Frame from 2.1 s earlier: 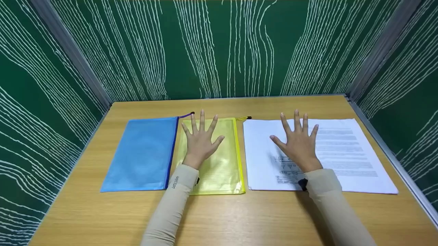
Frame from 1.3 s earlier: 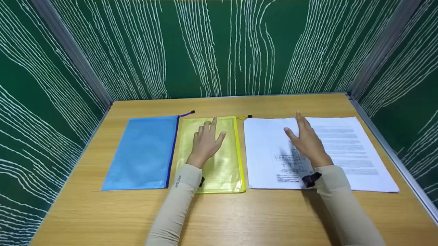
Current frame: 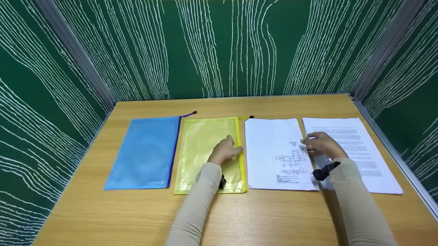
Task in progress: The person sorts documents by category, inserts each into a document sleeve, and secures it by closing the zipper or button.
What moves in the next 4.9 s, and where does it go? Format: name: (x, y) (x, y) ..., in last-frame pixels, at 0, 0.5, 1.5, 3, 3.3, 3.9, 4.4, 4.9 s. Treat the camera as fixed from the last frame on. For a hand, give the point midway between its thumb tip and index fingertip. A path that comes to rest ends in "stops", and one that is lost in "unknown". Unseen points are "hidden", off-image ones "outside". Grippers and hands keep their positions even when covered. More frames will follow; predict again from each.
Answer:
white document with technical drawing: (279, 152) (275, 152) (274, 149) (272, 147) (269, 147) (266, 148) (263, 149) (259, 149)
right hand: (312, 137) (308, 140) (307, 137) (307, 137) (304, 136) (298, 137) (295, 138) (291, 139)

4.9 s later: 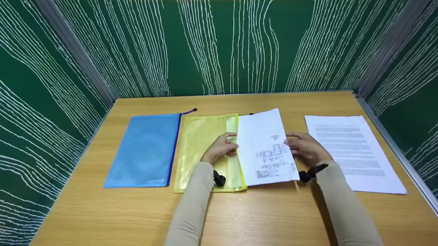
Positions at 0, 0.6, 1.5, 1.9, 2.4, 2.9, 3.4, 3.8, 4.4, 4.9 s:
white document with technical drawing: (260, 148) (255, 148) (244, 149) (241, 149) (239, 149) (239, 149) (233, 149) (228, 150) (223, 151) (219, 151)
right hand: (293, 137) (288, 138) (276, 139) (272, 139) (270, 140) (270, 139) (266, 141) (262, 141) (258, 142) (254, 142)

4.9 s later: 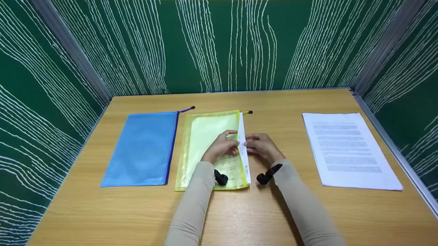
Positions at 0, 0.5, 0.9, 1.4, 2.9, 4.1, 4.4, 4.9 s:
right hand: (253, 140) (250, 140) (247, 141) (249, 140) (262, 117) (256, 114) (259, 116) (263, 118)

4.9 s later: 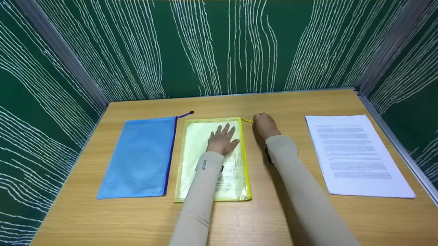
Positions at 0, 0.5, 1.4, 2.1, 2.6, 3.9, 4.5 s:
right hand: (265, 122) (263, 123) (262, 127) (264, 129) (264, 131) (266, 136) (266, 138)

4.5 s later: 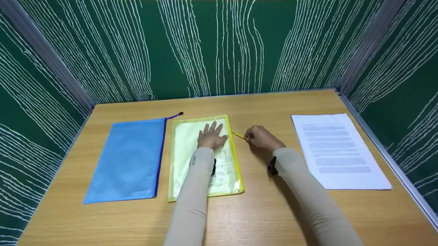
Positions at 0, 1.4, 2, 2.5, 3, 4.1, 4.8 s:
right hand: (255, 137) (258, 146) (260, 150) (262, 153) (269, 160) (277, 170) (285, 178)

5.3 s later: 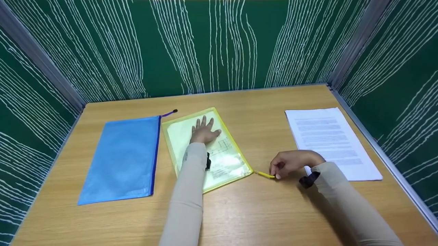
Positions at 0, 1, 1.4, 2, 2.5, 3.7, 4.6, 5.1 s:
left hand: (225, 122) (225, 123) (225, 123) (218, 120) (203, 120) (173, 130) (182, 141) (189, 131)
right hand: (284, 176) (283, 176) (279, 172) (268, 155) (264, 137) (247, 144) (241, 150) (249, 144)

